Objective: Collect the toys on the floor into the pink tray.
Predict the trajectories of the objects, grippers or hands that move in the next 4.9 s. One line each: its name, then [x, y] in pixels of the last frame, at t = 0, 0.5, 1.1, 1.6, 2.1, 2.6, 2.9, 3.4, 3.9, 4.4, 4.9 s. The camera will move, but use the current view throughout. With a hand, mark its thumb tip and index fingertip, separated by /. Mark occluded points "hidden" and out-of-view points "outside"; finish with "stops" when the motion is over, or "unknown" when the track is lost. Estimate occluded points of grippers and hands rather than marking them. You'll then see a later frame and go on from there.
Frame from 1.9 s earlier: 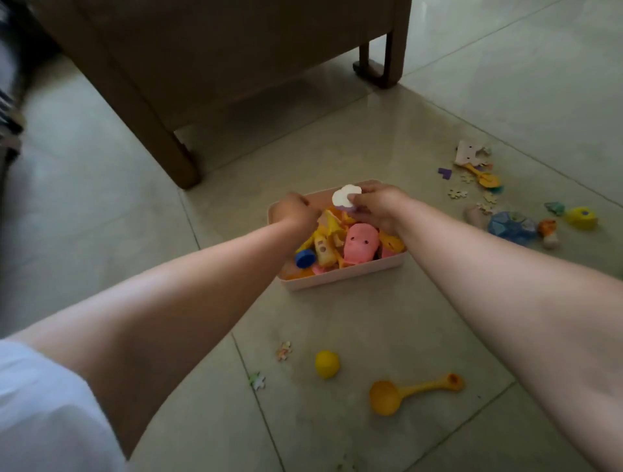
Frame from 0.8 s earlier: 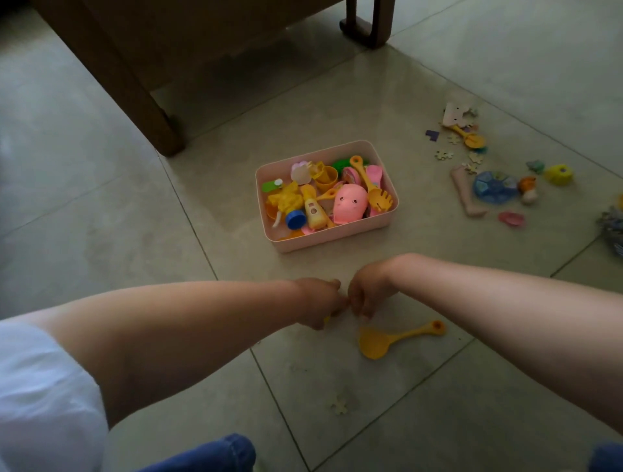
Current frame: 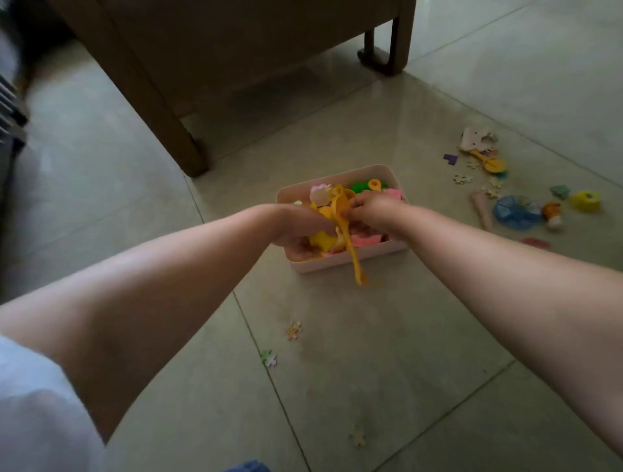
pink tray: [343, 220] [343, 220] [343, 220] [343, 220] [343, 220] [343, 220] [343, 220] [345, 219] [333, 215] [357, 210] [403, 214]
yellow ball: [322, 238] [317, 221] stops
long orange toy ladle: [347, 232] [330, 220] [330, 213] stops
orange patterned puzzle piece: [294, 330] [294, 330] [292, 329] [298, 329] [306, 231] hidden hidden hidden hidden hidden hidden
green and white puzzle piece: [269, 358] [269, 358] [269, 360] [271, 354] [283, 242] hidden hidden hidden hidden hidden hidden
left hand: [337, 233]/[335, 234] [288, 242]/[279, 238] [272, 358]/[260, 334] [273, 353]/[264, 342] [288, 246]/[282, 241] [313, 349]/[317, 345] [313, 328]/[316, 328] [323, 255]/[323, 251] [356, 242]/[355, 244] [404, 226]/[410, 219] [458, 208]/[455, 201]
right hand: [343, 214]/[341, 218] [331, 200]/[330, 200] [294, 331]/[284, 317] [295, 331]/[295, 319] [310, 231]/[300, 226] [333, 371]/[328, 360] [369, 433]/[335, 414] [344, 384]/[339, 373] [362, 216]/[356, 203] [423, 162]/[410, 160] [519, 158]/[501, 158]

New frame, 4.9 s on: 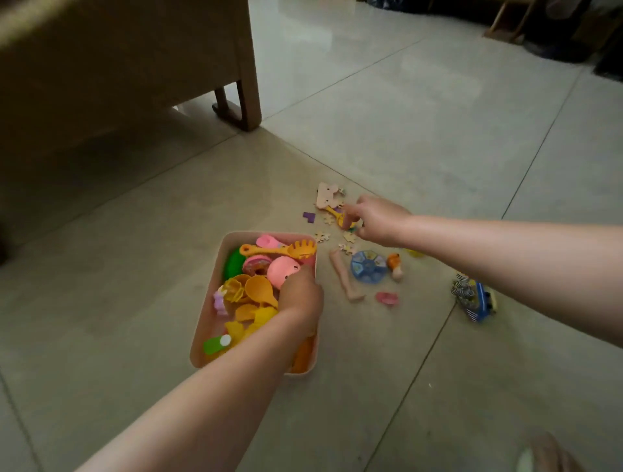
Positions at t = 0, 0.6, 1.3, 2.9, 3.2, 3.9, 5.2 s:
pink tray: [256, 304] [281, 297] stops
blue toy disc: [368, 266] [378, 263] [344, 247] [243, 275] stops
small orange and white figure: [394, 265] [392, 264] [357, 237] [267, 262] stops
doll leg: [345, 275] hidden hidden [348, 234] [273, 231] hidden [295, 264]
small yellow toy spatula: [338, 216] [338, 216] [338, 216] [364, 235] [320, 235] [305, 296] [305, 296]
pale pink bear-face board: [327, 196] [327, 196] [327, 196] [327, 196] [327, 196] [327, 196] [269, 204]
small lilac piece: hidden [353, 204] [353, 204] hidden hidden hidden [315, 230]
left hand: [316, 279]/[314, 269] [386, 285]/[377, 244] [358, 254]/[334, 226] [355, 246]/[343, 240] [288, 232]/[268, 229] [317, 229]/[314, 214] [279, 216]/[264, 203]
right hand: [357, 227]/[343, 227] [392, 280]/[387, 255] [359, 251]/[353, 229] [361, 231]/[369, 235] [320, 232]/[329, 236] [351, 234]/[343, 228] [311, 232]/[311, 228]

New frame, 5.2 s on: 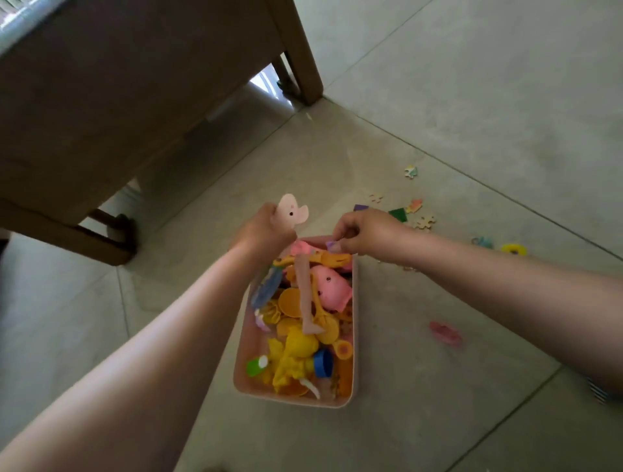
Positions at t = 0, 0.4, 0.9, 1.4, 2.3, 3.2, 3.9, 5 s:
pale pink bear-face board: [291, 211] [291, 251] [295, 232] stops
purple L-shaped tile: [360, 207] [360, 207] [360, 207] [361, 211] [337, 236] [337, 236] [337, 236] hidden
orange puzzle piece: [415, 205] [415, 205] [412, 205] [410, 204] [337, 238] hidden hidden hidden
green square tile: [397, 215] [397, 215] [397, 215] [397, 215] [397, 215] [397, 215] [374, 199] hidden
beige puzzle piece: [376, 199] [376, 199] [376, 199] [376, 199] [376, 199] [377, 199] [359, 187] hidden
left hand: [295, 228]/[284, 212] [283, 263]/[297, 237] [313, 205]/[330, 182] [361, 217]/[358, 198] [325, 231]/[326, 236] [371, 194]/[373, 179] [358, 194]/[358, 188] [407, 172]/[406, 151]
right hand: [329, 249]/[332, 241] [363, 230]/[359, 226] [396, 203]/[392, 193] [410, 202]/[414, 192] [338, 237]/[345, 240] [393, 216]/[399, 204] [370, 204]/[372, 199] [427, 212]/[423, 205]

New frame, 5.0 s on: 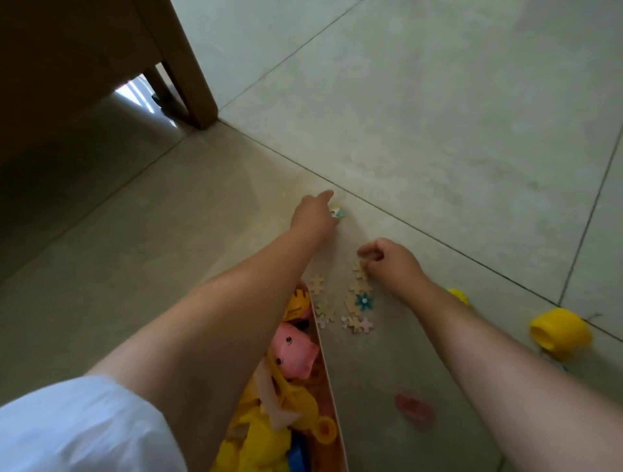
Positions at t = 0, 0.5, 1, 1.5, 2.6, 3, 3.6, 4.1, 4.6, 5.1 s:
white and teal puzzle piece: [337, 212] [344, 231] [276, 271] hidden hidden hidden hidden hidden hidden hidden
beige puzzle piece: [360, 270] [362, 270] [315, 258] hidden hidden hidden hidden hidden hidden hidden
beige puzzle piece: [316, 284] [316, 284] [316, 284] [316, 284] [311, 259] hidden hidden hidden hidden hidden
left hand: [337, 215]/[330, 190] [341, 229]/[338, 222] [281, 261]/[283, 263] [304, 263]/[305, 263] [318, 262]/[315, 257] [282, 282]/[280, 287] [320, 298]/[323, 294] [325, 308]/[326, 286] [327, 287]/[332, 279] [280, 304]/[276, 304]
right hand: [364, 260]/[358, 251] [356, 272]/[363, 260] [308, 261]/[314, 251] [357, 268]/[351, 264] [330, 287]/[321, 284] [328, 270]/[319, 293] [351, 306]/[352, 298] [355, 314]/[357, 299] [355, 298]/[360, 287] [315, 296]/[317, 306]

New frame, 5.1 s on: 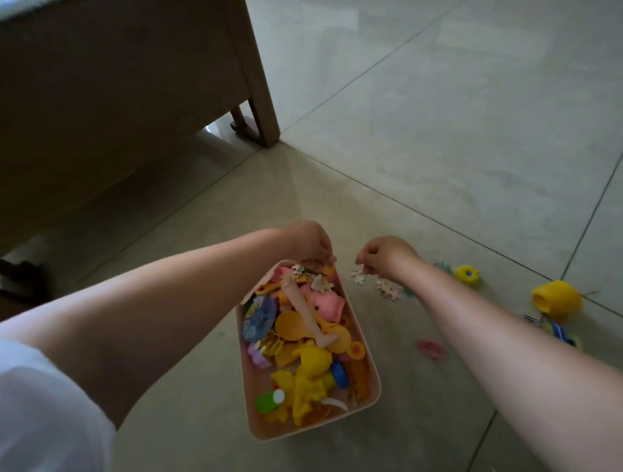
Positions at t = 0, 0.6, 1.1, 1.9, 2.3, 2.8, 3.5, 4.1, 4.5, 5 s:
pink tray: [306, 348] [306, 348] [306, 348] [306, 348] [306, 348] [306, 348] [306, 348] [310, 347] [355, 276] [365, 268]
pale pink puzzle piece: [383, 286] [383, 286] [383, 286] [383, 286] [380, 284] [389, 291] [333, 247] hidden hidden hidden
teal flower-shaped piece: [409, 292] [409, 292] [409, 292] [409, 292] [411, 283] [416, 283] [360, 270] hidden hidden hidden
left hand: [332, 259]/[329, 260] [348, 268]/[354, 259] [361, 275]/[364, 267] [354, 253]/[350, 258] [378, 284]/[377, 264] [387, 288]/[387, 276] [339, 260]/[340, 260] [352, 245]/[352, 248] [393, 222]/[400, 217] [446, 253]/[457, 247]
right hand: [357, 257]/[358, 265] [385, 293]/[390, 286] [388, 281]/[398, 278] [380, 260]/[379, 261] [405, 296]/[407, 282] [408, 294]/[414, 281] [341, 281]/[345, 275] [358, 285]/[357, 291] [419, 263]/[414, 269] [465, 278]/[471, 259]

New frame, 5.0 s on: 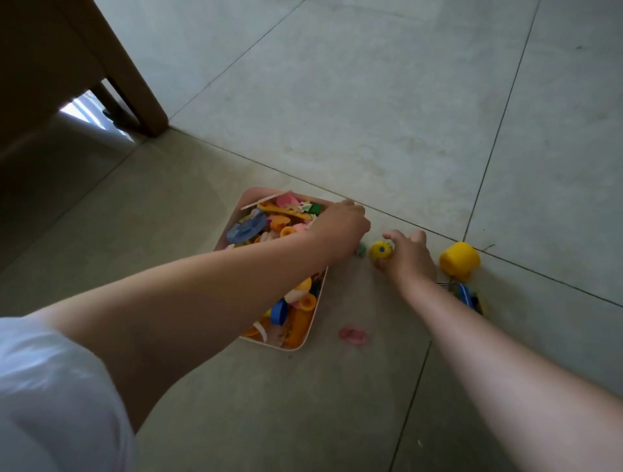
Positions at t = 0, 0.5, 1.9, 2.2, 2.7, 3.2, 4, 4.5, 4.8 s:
round yellow toy with blue center: [381, 251] [389, 248] [293, 334] stops
pink doll shoe: [352, 336] [352, 336] [352, 336] [358, 334] [368, 331] [279, 258] hidden hidden hidden
blue toy with striped fabric: [465, 296] [465, 296] [465, 296] [465, 296] [439, 307] [322, 257] [265, 266] [246, 247] [246, 247]
yellow toy cup: [459, 260] [459, 260] [459, 260] [459, 260] [459, 260] [459, 260] [459, 260] [445, 256] [345, 255]
left hand: [356, 233]/[367, 224] [363, 239]/[367, 235] [355, 311]/[370, 296] [362, 340]/[368, 311] [374, 325]/[373, 310] [286, 257]/[283, 241] [245, 234]/[255, 212] [316, 225]/[330, 203] [287, 231]/[295, 211]
right hand: [379, 255]/[384, 234] [388, 251]/[391, 242] [386, 268]/[384, 269] [418, 285]/[416, 276] [415, 313]/[420, 291] [304, 260]/[311, 232] [295, 254]/[301, 222] [444, 272]/[433, 251] [332, 261]/[348, 228]

